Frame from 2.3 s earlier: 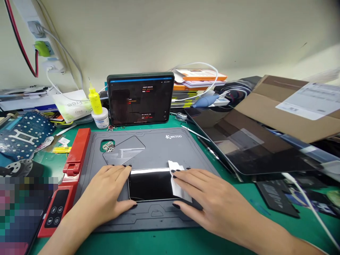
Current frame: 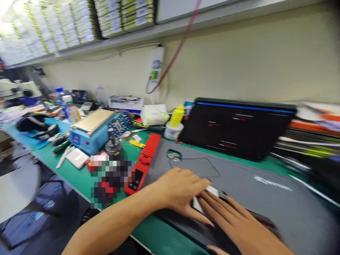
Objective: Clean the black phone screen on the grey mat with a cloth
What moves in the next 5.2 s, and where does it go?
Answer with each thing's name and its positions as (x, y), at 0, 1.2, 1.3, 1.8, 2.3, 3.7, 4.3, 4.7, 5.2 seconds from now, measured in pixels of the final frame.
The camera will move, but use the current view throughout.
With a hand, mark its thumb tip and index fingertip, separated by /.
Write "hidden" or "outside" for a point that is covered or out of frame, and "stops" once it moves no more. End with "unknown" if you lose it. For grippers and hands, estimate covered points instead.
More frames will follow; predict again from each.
white cleaning cloth: (206, 198) (265, 215) (266, 216) (277, 224) (236, 203) (228, 202) (236, 200) (235, 201) (233, 202)
left hand: (215, 227)/(210, 189) (191, 133)/(202, 130) (193, 134)/(203, 125) (199, 138)/(205, 126) (198, 139)/(206, 127) (197, 140)/(208, 129) (235, 150)/(279, 128) (253, 153)/(307, 131) (261, 159)/(317, 133)
right hand: (212, 240)/(200, 200) (252, 220)/(263, 227) (251, 219)/(263, 227) (250, 224)/(263, 231) (245, 222)/(231, 218) (237, 229)/(223, 215) (233, 232)/(221, 207) (234, 239)/(220, 210) (233, 243)/(220, 212)

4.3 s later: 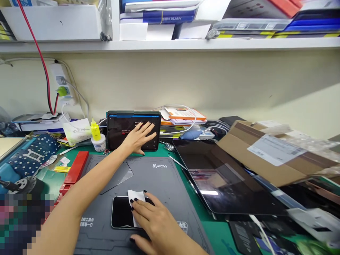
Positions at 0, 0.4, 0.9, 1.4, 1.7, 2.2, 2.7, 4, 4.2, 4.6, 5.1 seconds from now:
white cleaning cloth: (136, 202) (136, 203) (135, 204) (135, 204) (134, 204) (135, 207) (133, 210) (133, 209) (132, 210) (142, 211) (140, 214)
left hand: (141, 153)/(155, 134) (149, 153)/(164, 134) (153, 156)/(168, 134) (157, 155)/(170, 132) (157, 157)/(170, 134) (137, 152)/(142, 143) (120, 149)/(124, 141) (135, 155)/(142, 143) (132, 152)/(138, 142) (120, 164)/(120, 152) (114, 198)/(116, 177)
right hand: (130, 238)/(128, 214) (129, 245)/(128, 218) (129, 248)/(128, 219) (129, 248)/(127, 220) (129, 248)/(128, 221) (128, 247)/(126, 223) (128, 249)/(126, 226) (127, 250)/(126, 228) (127, 250)/(125, 228) (133, 232)/(136, 228) (139, 231)/(141, 228)

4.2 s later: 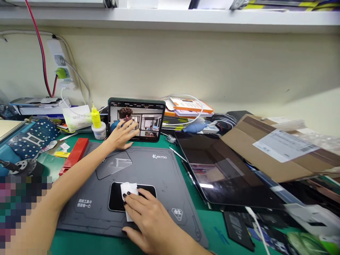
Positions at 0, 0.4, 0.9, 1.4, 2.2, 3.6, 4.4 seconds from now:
white cleaning cloth: (129, 194) (138, 193) (139, 193) (149, 193) (162, 196) (168, 178) (168, 178)
clear glass screen protector: (114, 164) (114, 164) (114, 164) (116, 164) (120, 164) (134, 196) (132, 191)
left hand: (132, 141)/(139, 131) (119, 151)/(120, 140) (112, 183)/(115, 164) (104, 174)/(105, 160) (107, 175)/(108, 158) (115, 203)/(123, 181) (112, 201)/(121, 179)
right hand: (122, 229)/(122, 210) (129, 214)/(132, 210) (135, 213)/(137, 211) (148, 205)/(144, 203) (172, 185)/(170, 192) (153, 204)/(147, 185) (156, 170)/(154, 154)

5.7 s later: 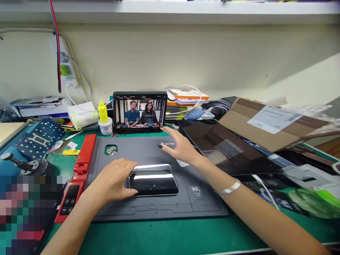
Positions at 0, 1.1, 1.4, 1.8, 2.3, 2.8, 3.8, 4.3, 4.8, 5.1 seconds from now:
clear glass screen protector: (152, 177) (159, 180) stops
left hand: (132, 191)/(137, 168) (135, 195)/(138, 173) (135, 196)/(137, 174) (136, 198)/(138, 177) (136, 199)/(136, 180) (135, 199)/(137, 180) (134, 197)/(137, 178) (133, 196)/(139, 173) (133, 196)/(138, 175) (134, 197)/(140, 176)
right hand: (161, 144)/(161, 128) (170, 189)/(161, 172) (170, 189)/(160, 171) (173, 188)/(162, 177) (173, 189)/(163, 182) stops

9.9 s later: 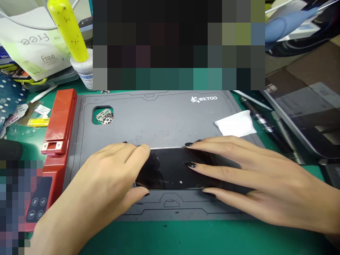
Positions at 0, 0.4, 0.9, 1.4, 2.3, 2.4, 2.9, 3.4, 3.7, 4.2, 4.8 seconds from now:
clear glass screen protector: (181, 168) (180, 168) (180, 168) (181, 168) (179, 169) (181, 169) (173, 173) stops
left hand: (135, 182)/(144, 160) (134, 182)/(144, 160) (136, 184)/(145, 159) (135, 184)/(145, 161) (137, 180)/(144, 153) (137, 180)/(144, 152) (144, 182)/(142, 151) (152, 184)/(143, 155) (152, 185)/(144, 157) (145, 184)/(141, 157) (135, 184)/(135, 156)
right hand: (210, 175)/(194, 172) (210, 176)/(194, 172) (208, 176)/(193, 171) (205, 176)/(191, 170) (207, 179)/(193, 170) (205, 183)/(190, 165) (254, 149)/(256, 79) (186, 45)/(199, 40) (191, 36)/(192, 45) (221, 99)/(214, 95) (240, 126)/(221, 122)

